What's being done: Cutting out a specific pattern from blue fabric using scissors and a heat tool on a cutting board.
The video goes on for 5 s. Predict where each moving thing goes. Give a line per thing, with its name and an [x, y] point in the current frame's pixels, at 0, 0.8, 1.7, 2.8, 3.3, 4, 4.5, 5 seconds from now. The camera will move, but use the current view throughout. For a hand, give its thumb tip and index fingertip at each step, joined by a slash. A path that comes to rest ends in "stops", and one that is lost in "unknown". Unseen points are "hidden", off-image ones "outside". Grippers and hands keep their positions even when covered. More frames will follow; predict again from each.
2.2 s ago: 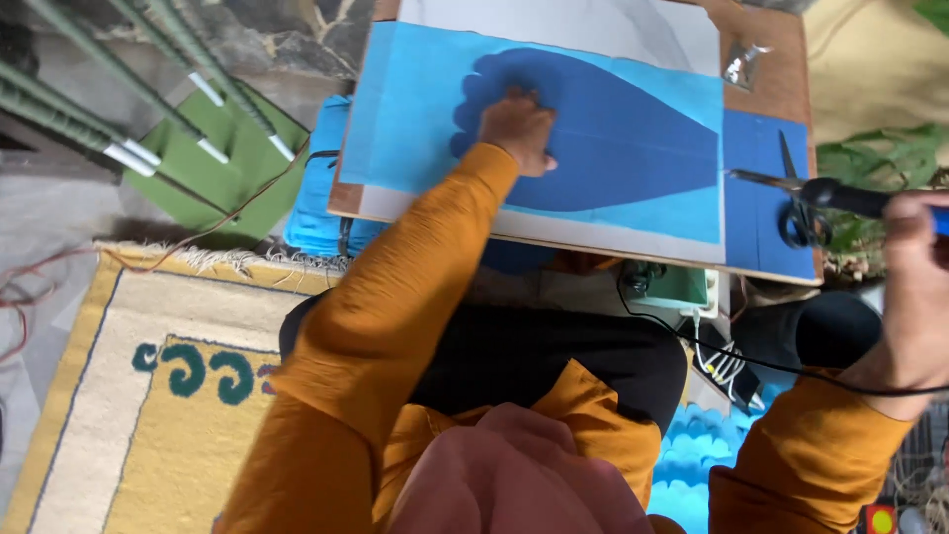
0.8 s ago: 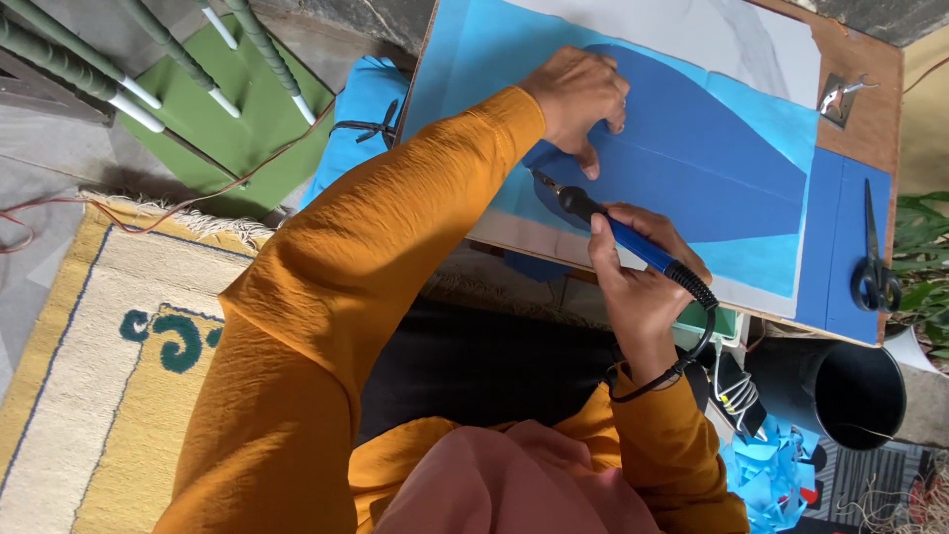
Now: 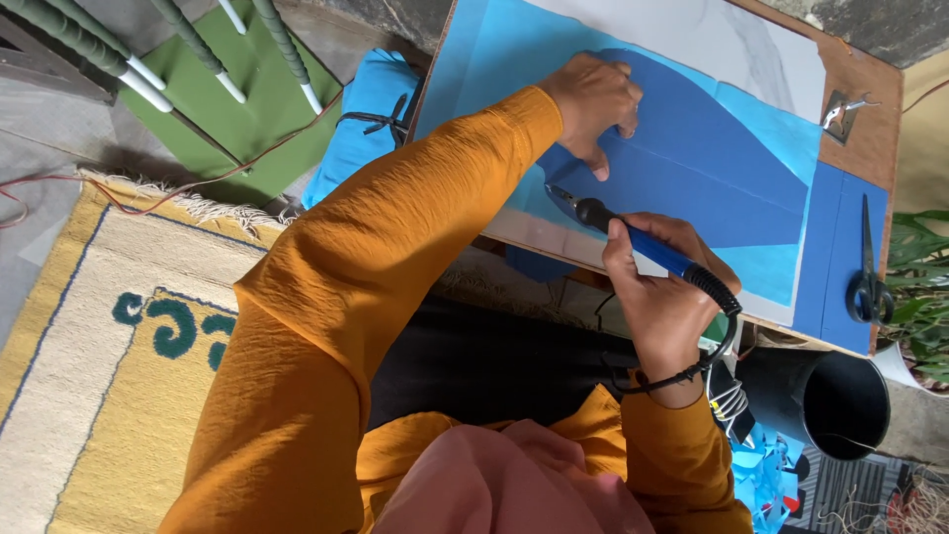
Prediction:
blue and black soldering iron: [632, 237] [634, 251] [626, 252] [666, 264] [689, 266] [716, 265] [727, 259] [718, 256]
left hand: [603, 183]/[624, 136] [598, 199]/[620, 138] [599, 199]/[623, 136] [593, 207]/[624, 137] stops
right hand: [615, 219]/[631, 223] [620, 232]/[636, 237] [603, 233]/[626, 234] [646, 247]/[660, 251] [667, 252]/[677, 252] [697, 253]/[701, 249] [710, 249]/[711, 247] [699, 246]/[703, 242]

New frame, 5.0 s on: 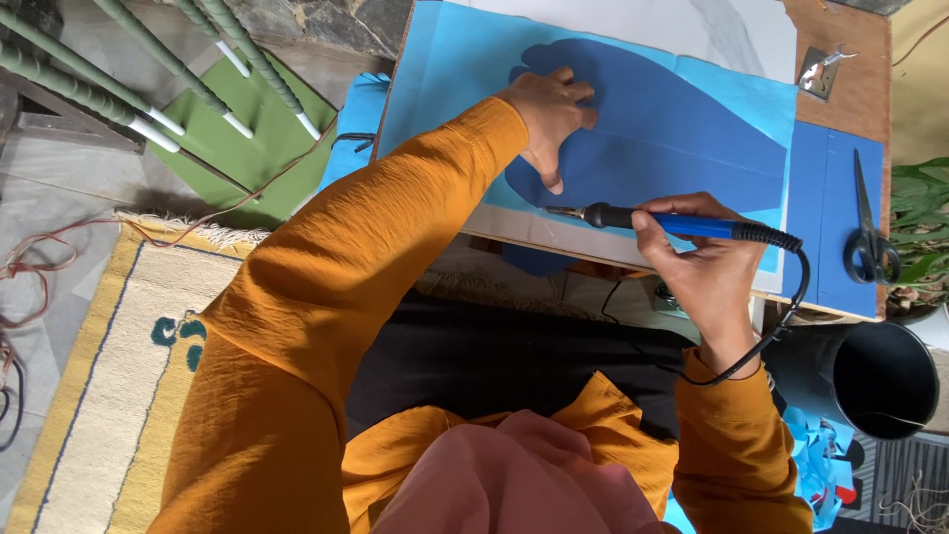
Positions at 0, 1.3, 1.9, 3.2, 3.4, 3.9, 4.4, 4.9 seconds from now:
blue and black soldering iron: [660, 223] [706, 223] [719, 220] [738, 221] [741, 221] [749, 217] [771, 219] [781, 216]
left hand: [554, 195]/[590, 126] [564, 204]/[585, 127] [564, 205]/[584, 129] [592, 211]/[608, 130] [592, 210]/[607, 130] [593, 210]/[605, 133] [590, 210]/[599, 138] [601, 211]/[620, 152]
right hand: [639, 215]/[645, 211] [690, 213]/[698, 213] [697, 209]/[707, 211] [721, 210]/[727, 213] [723, 211]/[731, 213] [729, 208]/[738, 208] [749, 208]/[757, 206] [761, 203]/[766, 205]

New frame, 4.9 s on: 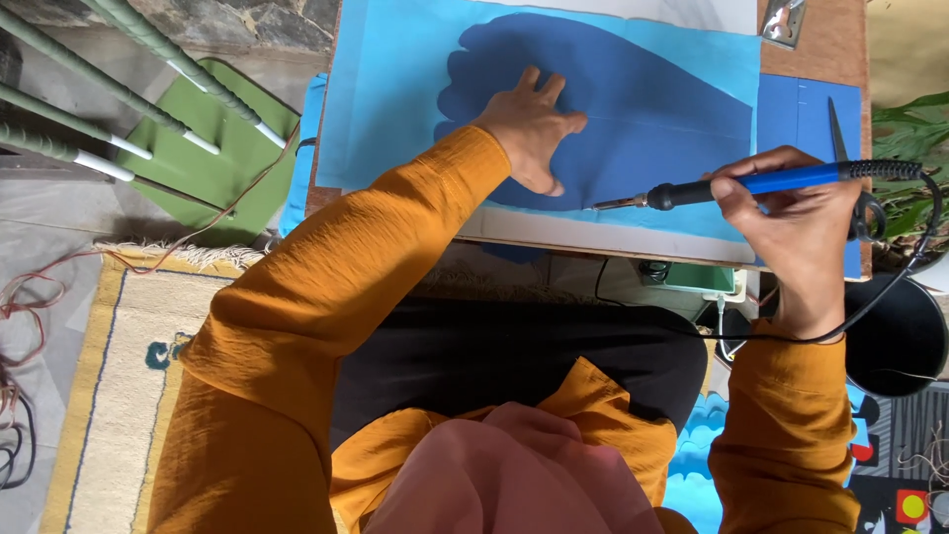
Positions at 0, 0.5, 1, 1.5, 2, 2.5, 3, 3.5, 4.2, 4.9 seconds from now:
blue and black soldering iron: [737, 185] [729, 185] [755, 178] [766, 174] [753, 171] [779, 164] [795, 165] [775, 163] [810, 156] [837, 154]
left hand: [559, 196]/[574, 131] [572, 199]/[581, 128] [571, 200]/[579, 131] [572, 200]/[597, 142] [571, 200]/[596, 141] [587, 197]/[601, 144] [584, 194]/[637, 161] [583, 195]/[636, 162] [581, 187]/[650, 167] [584, 187]/[651, 167]
right hand: [715, 174]/[721, 176] [707, 176]/[716, 174] [736, 169]/[741, 168] [742, 167]/[751, 163] [731, 164]/[739, 161] [760, 156]/[766, 155] [777, 157]/[784, 154] [760, 159]/[767, 152] [791, 149]/[794, 147] [814, 144]/[819, 143]

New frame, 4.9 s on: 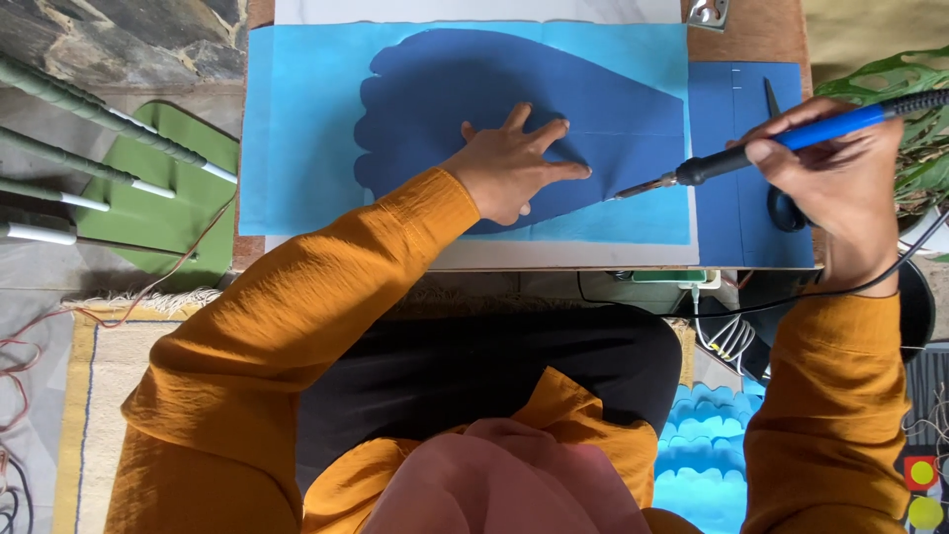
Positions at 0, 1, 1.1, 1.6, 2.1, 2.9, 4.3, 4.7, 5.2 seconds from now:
blue and black soldering iron: [768, 147] [750, 151] [768, 145] [757, 143] [767, 141] [806, 130] [833, 122] [848, 113] [858, 108]
left hand: [518, 204]/[585, 175] [517, 202]/[586, 176] [513, 195]/[590, 176] [507, 191]/[601, 175] stops
right hand: [744, 138]/[750, 136] [730, 148]/[734, 141] [745, 142]/[751, 134] [740, 141]/[748, 134] [747, 135]/[754, 129] [784, 127]/[794, 119] [815, 118]/[823, 110] [829, 110]/[838, 103] [834, 110]/[849, 102]

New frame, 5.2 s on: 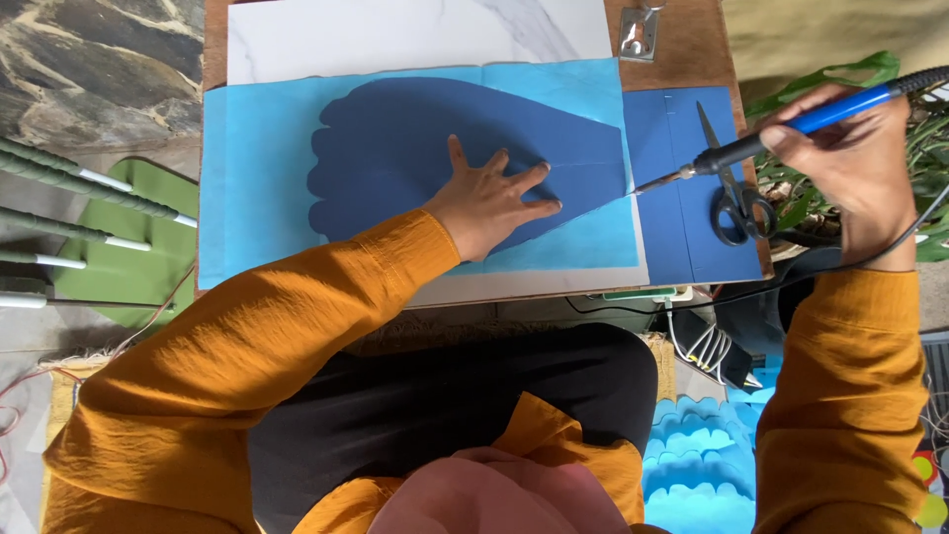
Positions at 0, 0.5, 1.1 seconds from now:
blue and black soldering iron: [781, 128] [761, 137] [728, 149]
right hand: [761, 130]/[773, 122] [739, 140]/[747, 127] [705, 155]/[709, 141]

